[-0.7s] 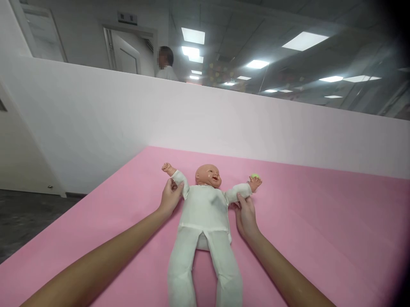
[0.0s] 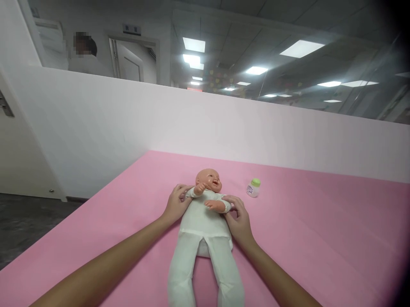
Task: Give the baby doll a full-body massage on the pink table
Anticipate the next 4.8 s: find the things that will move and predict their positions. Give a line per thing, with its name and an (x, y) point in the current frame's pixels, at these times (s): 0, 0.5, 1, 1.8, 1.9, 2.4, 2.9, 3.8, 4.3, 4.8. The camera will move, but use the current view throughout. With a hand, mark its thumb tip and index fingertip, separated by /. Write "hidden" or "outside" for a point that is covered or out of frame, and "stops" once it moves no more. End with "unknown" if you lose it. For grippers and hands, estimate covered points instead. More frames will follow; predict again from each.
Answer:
left hand: (193, 195)/(196, 187) (188, 190)/(186, 185) (189, 191)/(188, 187) (189, 199)/(196, 193) (188, 199)/(195, 193) (190, 196)/(193, 191) (185, 188)/(184, 188) (186, 188)/(183, 185) (191, 194)/(194, 188) (191, 195)/(193, 189)
right hand: (225, 208)/(223, 200) (229, 204)/(230, 196) (228, 203)/(227, 197) (224, 214)/(214, 202) (224, 214)/(214, 202) (224, 210)/(220, 198) (235, 198)/(233, 195) (233, 199)/(231, 196) (225, 207)/(223, 198) (225, 209)/(224, 199)

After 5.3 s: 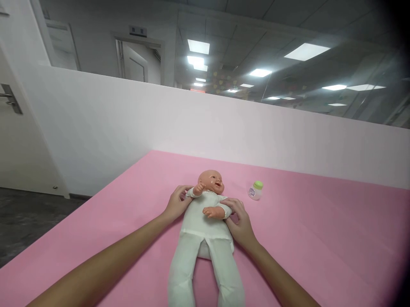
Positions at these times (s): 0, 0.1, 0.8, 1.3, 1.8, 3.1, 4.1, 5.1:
right hand: (227, 216)/(220, 204) (227, 216)/(220, 204) (227, 215)/(221, 204) (227, 215)/(221, 203) (230, 205)/(228, 199) (225, 216)/(219, 208) (225, 212)/(221, 205) (227, 218)/(221, 207)

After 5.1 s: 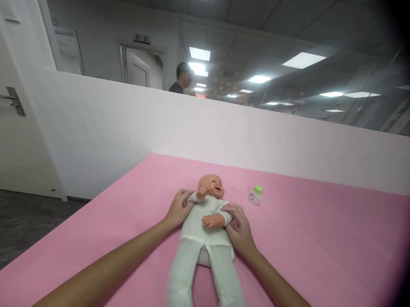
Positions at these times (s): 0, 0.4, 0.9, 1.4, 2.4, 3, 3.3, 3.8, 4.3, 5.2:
right hand: (228, 223)/(222, 213) (228, 223)/(222, 212) (229, 223)/(222, 212) (228, 223)/(222, 212) (227, 211)/(226, 203) (225, 219)/(222, 210) (228, 211)/(227, 206) (227, 213)/(226, 207) (228, 213)/(227, 207) (225, 218)/(223, 210)

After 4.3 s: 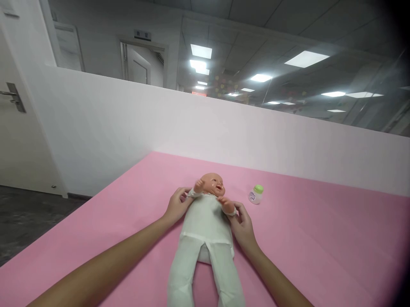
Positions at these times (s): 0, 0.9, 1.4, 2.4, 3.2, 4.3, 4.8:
left hand: (193, 196)/(195, 192) (193, 200)/(198, 195) (193, 200)/(198, 195) (190, 192)/(189, 194) (181, 193)/(181, 198) (167, 253)/(186, 252) (171, 291)/(199, 289)
right hand: (228, 211)/(228, 205) (225, 216)/(223, 209) (225, 217)/(223, 209) (241, 203)/(241, 200) (242, 201)/(238, 202) (244, 202)/(245, 200) (242, 203)/(244, 202)

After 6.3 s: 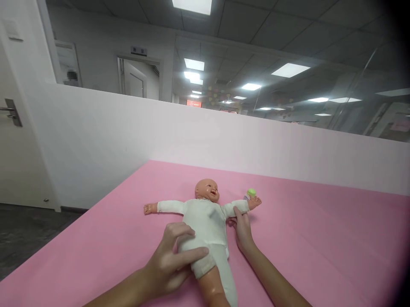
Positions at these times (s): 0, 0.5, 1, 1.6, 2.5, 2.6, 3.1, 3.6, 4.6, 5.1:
left hand: (189, 255)/(205, 251) (190, 238)/(198, 231) (188, 246)/(201, 240) (185, 238)/(199, 222) (185, 239)/(198, 232) (186, 238)/(199, 231) (182, 236)/(188, 228) (184, 235)/(192, 228) (185, 237)/(196, 231) (184, 240)/(194, 234)
right hand: (233, 206)/(234, 209) (220, 217)/(221, 206) (219, 218)/(217, 207) (219, 220)/(216, 210) (225, 213)/(224, 207) (222, 215)/(221, 208) (227, 211)/(225, 207) (221, 216)/(220, 208) (219, 220)/(215, 211) (222, 217)/(220, 209)

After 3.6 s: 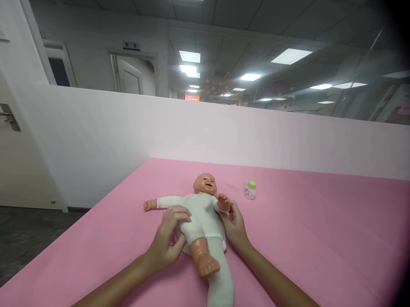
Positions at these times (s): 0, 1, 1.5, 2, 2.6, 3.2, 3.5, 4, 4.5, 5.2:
left hand: (184, 230)/(191, 223) (185, 232)/(195, 225) (184, 234)/(194, 229) (184, 239)/(192, 233) (184, 237)/(196, 234) (184, 236)/(196, 229) (185, 233)/(197, 225) (185, 232)/(198, 222) (186, 233)/(197, 222) (186, 244)/(194, 238)
right hand: (221, 209)/(220, 201) (219, 214)/(215, 205) (222, 210)/(219, 202) (223, 207)/(222, 201) (222, 210)/(220, 200) (220, 212)/(217, 203) (219, 213)/(216, 205) (218, 215)/(214, 206) (218, 216)/(213, 208) (221, 210)/(217, 202)

